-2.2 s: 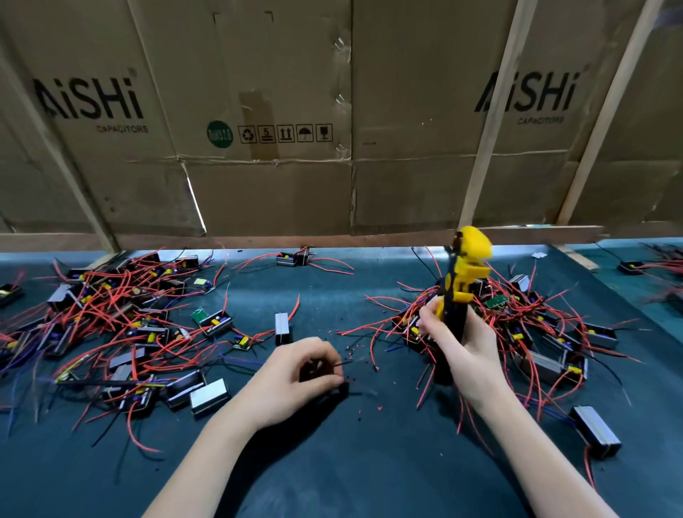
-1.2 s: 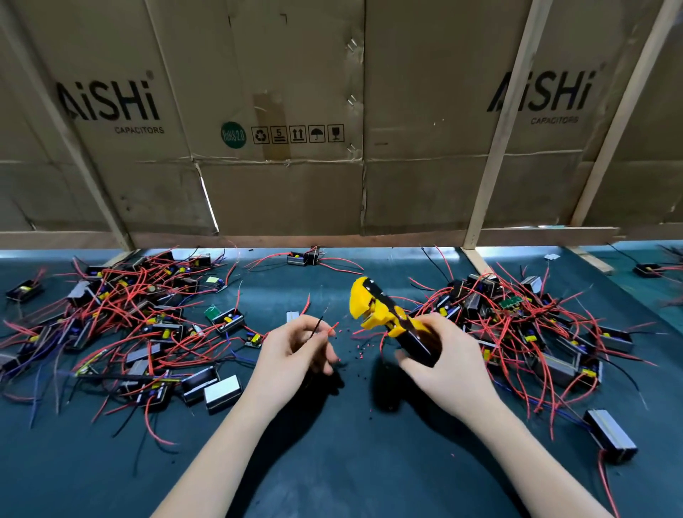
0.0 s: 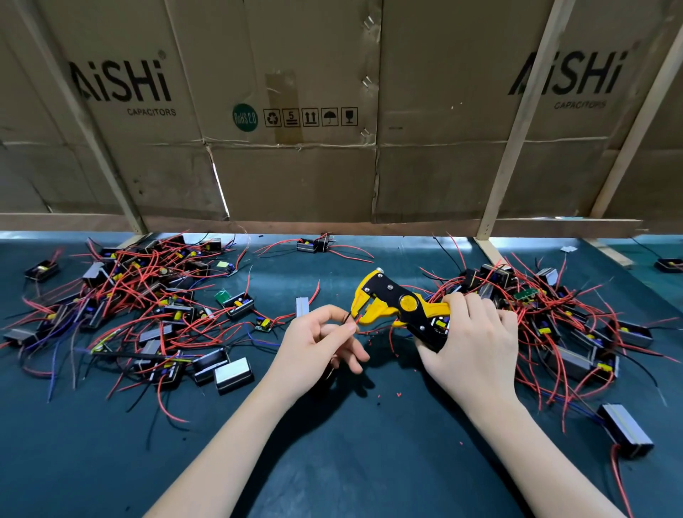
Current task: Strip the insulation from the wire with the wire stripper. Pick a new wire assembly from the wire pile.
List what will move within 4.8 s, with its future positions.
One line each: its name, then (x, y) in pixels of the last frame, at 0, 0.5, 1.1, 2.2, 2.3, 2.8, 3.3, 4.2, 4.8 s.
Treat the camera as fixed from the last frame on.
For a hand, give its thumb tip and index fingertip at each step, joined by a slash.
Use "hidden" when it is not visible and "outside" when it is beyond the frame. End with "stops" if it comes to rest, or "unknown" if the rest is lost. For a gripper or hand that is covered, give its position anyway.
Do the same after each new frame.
yellow and black wire stripper: (406, 305) (399, 309) (399, 314) (453, 287) (460, 283) (533, 268) (579, 257) (480, 279) (466, 277)
left hand: (348, 325)/(349, 335) (345, 328)/(347, 337) (344, 330)/(342, 341) (346, 337)/(346, 345) (352, 336)/(349, 342) (351, 299)/(338, 319) (366, 272)/(365, 258) (173, 302)/(175, 299) (252, 213)/(263, 209)
right hand: (413, 333)/(450, 317) (409, 328)/(446, 323) (408, 342)/(444, 340) (448, 309)/(486, 313) (450, 303)/(487, 311) (506, 278)/(522, 295) (543, 264)/(556, 281) (461, 297)/(491, 288) (451, 296)/(481, 289)

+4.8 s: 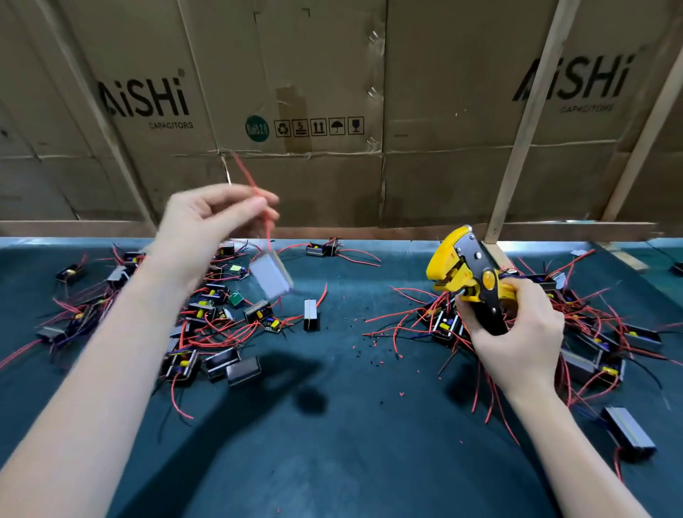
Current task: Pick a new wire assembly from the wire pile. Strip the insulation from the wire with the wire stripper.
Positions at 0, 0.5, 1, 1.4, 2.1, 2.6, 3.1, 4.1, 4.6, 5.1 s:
yellow and black wire stripper: (477, 280) (459, 288) (445, 299) (442, 296) (429, 304) (418, 307) (418, 307) (417, 311) (442, 300) (445, 298)
silver-sided module with red and black wires: (271, 274) (350, 356) (333, 358) (323, 362) hidden hidden hidden hidden hidden hidden
left hand: (271, 218)/(281, 214) (348, 315)/(359, 317) (348, 337)/(353, 327) (279, 284)/(276, 268) (366, 322)/(374, 347) (370, 325)/(374, 355) (366, 324)/(360, 352) (365, 330)/(362, 356) (367, 329)/(361, 357) (377, 333)/(372, 343)
right hand: (461, 298)/(492, 292) (452, 310)/(485, 300) (442, 326)/(476, 316) (439, 323)/(475, 313) (437, 331)/(472, 315) (431, 325)/(464, 315) (427, 319)/(463, 324) (418, 344)/(461, 349) (438, 326)/(479, 335) (439, 323)/(480, 328)

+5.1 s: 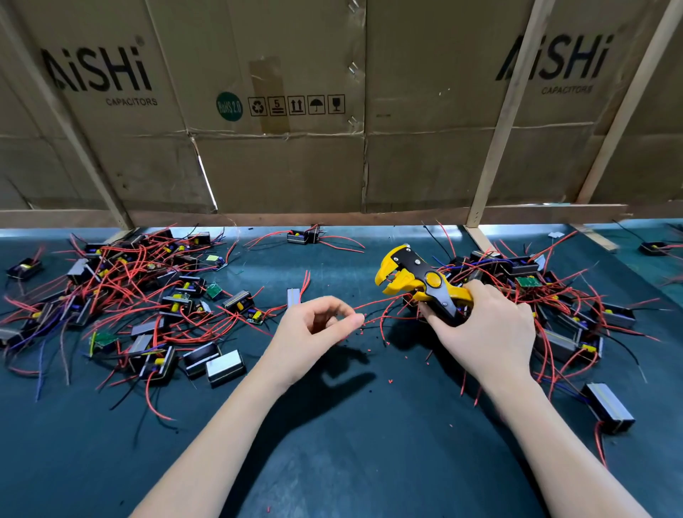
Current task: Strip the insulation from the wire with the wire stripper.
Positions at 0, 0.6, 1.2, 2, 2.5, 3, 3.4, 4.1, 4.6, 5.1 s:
yellow and black wire stripper: (428, 281) (407, 295) (397, 298) (395, 302) (423, 285) (416, 288) (422, 289) (484, 256) (478, 254) (454, 268)
left hand: (361, 320)/(356, 329) (348, 316)/(361, 327) (352, 319)/(358, 338) (344, 322)/(349, 343) (340, 319)/(349, 334) (330, 306)/(333, 330) (344, 304)/(345, 331) (366, 261)/(375, 275) (199, 285)/(206, 270) (164, 306)/(174, 292)
right hand: (422, 306)/(463, 310) (421, 323)/(454, 308) (409, 323)/(444, 309) (404, 334)/(440, 329) (421, 309)/(461, 318) (414, 312)/(452, 310) (419, 312)/(455, 313) (463, 271)/(489, 282) (461, 271)/(490, 269) (443, 288)/(472, 280)

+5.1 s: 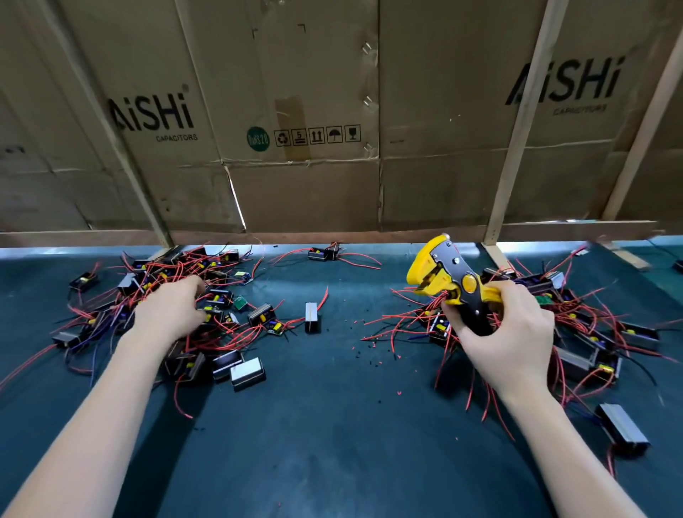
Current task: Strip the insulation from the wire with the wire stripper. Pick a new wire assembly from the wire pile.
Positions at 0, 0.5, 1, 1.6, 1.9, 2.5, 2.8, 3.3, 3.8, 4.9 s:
yellow and black wire stripper: (460, 284) (453, 286) (450, 293) (455, 290) (448, 293) (443, 299) (445, 295) (441, 295) (441, 298) (438, 301)
black and silver module with long red wires: hidden hidden (352, 369) (361, 346) (351, 353) (341, 351) (337, 349) (328, 348) hidden hidden
left hand: (196, 316)/(205, 303) (205, 276)/(227, 272) (337, 339)/(357, 334) (372, 349)/(364, 333) (381, 358)/(361, 354) (373, 355)/(363, 352) (362, 350)/(360, 342) (329, 354)/(335, 345) (362, 327)/(349, 319) (353, 323)/(356, 331)
right hand: (448, 303)/(480, 297) (444, 305)/(479, 301) (442, 312)/(479, 305) (446, 309)/(483, 302) (443, 310)/(479, 304) (440, 320)/(479, 310) (443, 319)/(480, 309) (440, 317)/(478, 306) (440, 321)/(477, 310) (439, 324)/(475, 312)

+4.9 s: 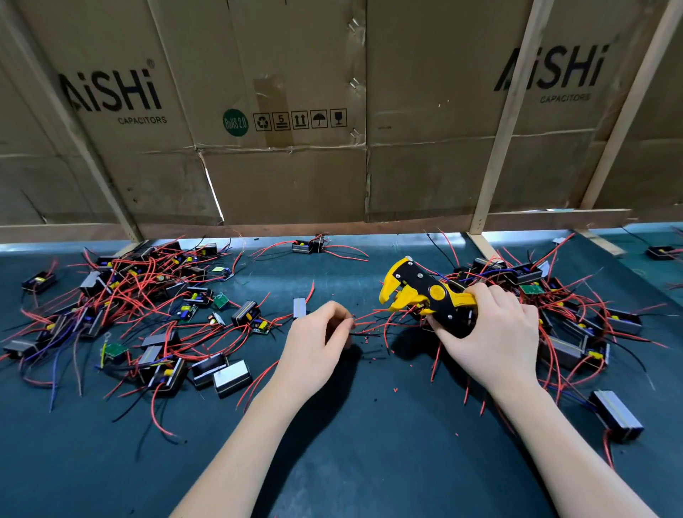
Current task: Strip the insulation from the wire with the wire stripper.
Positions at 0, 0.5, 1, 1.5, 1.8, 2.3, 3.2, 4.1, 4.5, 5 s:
yellow and black wire stripper: (432, 294) (422, 299) (414, 300) (412, 300) (412, 300) (411, 302) (431, 291) (414, 301) stops
black and silver module with long red wires: hidden hidden hidden hidden hidden hidden (336, 376) (352, 377) stops
left hand: (347, 320)/(350, 328) (349, 321)/(356, 331) (360, 324)/(360, 331) (361, 320)/(364, 327) (361, 318)/(364, 326) (360, 321)/(361, 329) (369, 343)/(371, 337) (356, 316)/(356, 326) stops
right hand: (434, 317)/(470, 304) (433, 326)/(468, 309) (424, 330)/(461, 311) (417, 325)/(455, 318) (413, 328)/(454, 324) (413, 335)/(453, 339) (429, 317)/(469, 313) (416, 321)/(456, 315) (416, 321)/(455, 319) (416, 324)/(455, 322)

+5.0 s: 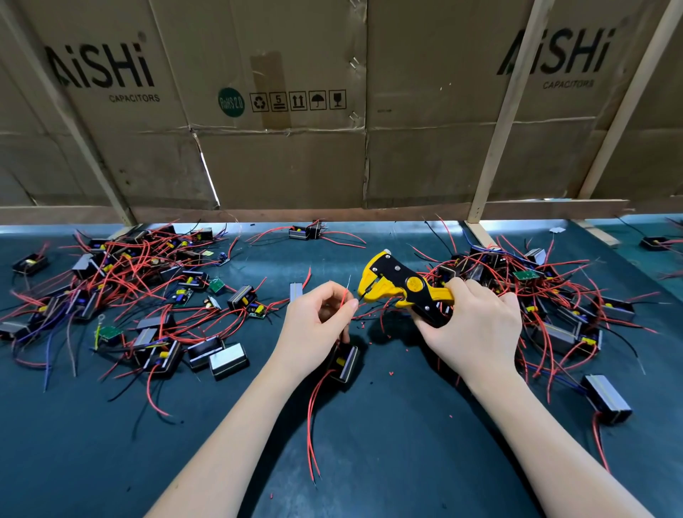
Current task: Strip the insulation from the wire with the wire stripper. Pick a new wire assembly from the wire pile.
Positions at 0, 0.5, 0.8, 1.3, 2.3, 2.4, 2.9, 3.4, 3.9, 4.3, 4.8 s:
yellow and black wire stripper: (411, 286) (409, 288) (407, 290) (447, 272) (477, 263) (487, 254) (501, 241) (438, 275) (436, 275) (428, 273) (445, 277)
black and silver module with long red wires: (345, 363) (342, 362) (339, 367) (315, 365) hidden hidden (393, 275) stops
black and yellow module with red wires: (242, 297) (242, 297) (242, 297) (242, 297) (242, 297) (242, 297) (240, 282) (238, 266) (222, 287) (209, 305) hidden
silver-topped module with short red wires: (297, 292) (297, 292) (297, 292) (297, 292) (297, 292) (297, 292) (297, 292) (297, 292) (297, 292) (302, 275) (271, 297)
left hand: (351, 303)/(349, 313) (349, 303)/(349, 313) (351, 306)/(351, 315) (355, 311)/(352, 318) (341, 306)/(339, 307) (360, 276)/(362, 281) (268, 267)/(257, 249) (239, 269)/(248, 247) (234, 274)/(227, 257) (288, 275)/(296, 267) (247, 294)/(253, 297)
right hand: (411, 309)/(450, 307) (405, 314)/(447, 317) (404, 321)/(444, 329) (436, 293)/(472, 302) (457, 284)/(490, 273) (458, 274)/(494, 266) (469, 260)/(481, 268) (414, 300)/(407, 306) (413, 308)/(407, 308) (404, 309)/(399, 309) (421, 312)/(414, 313)

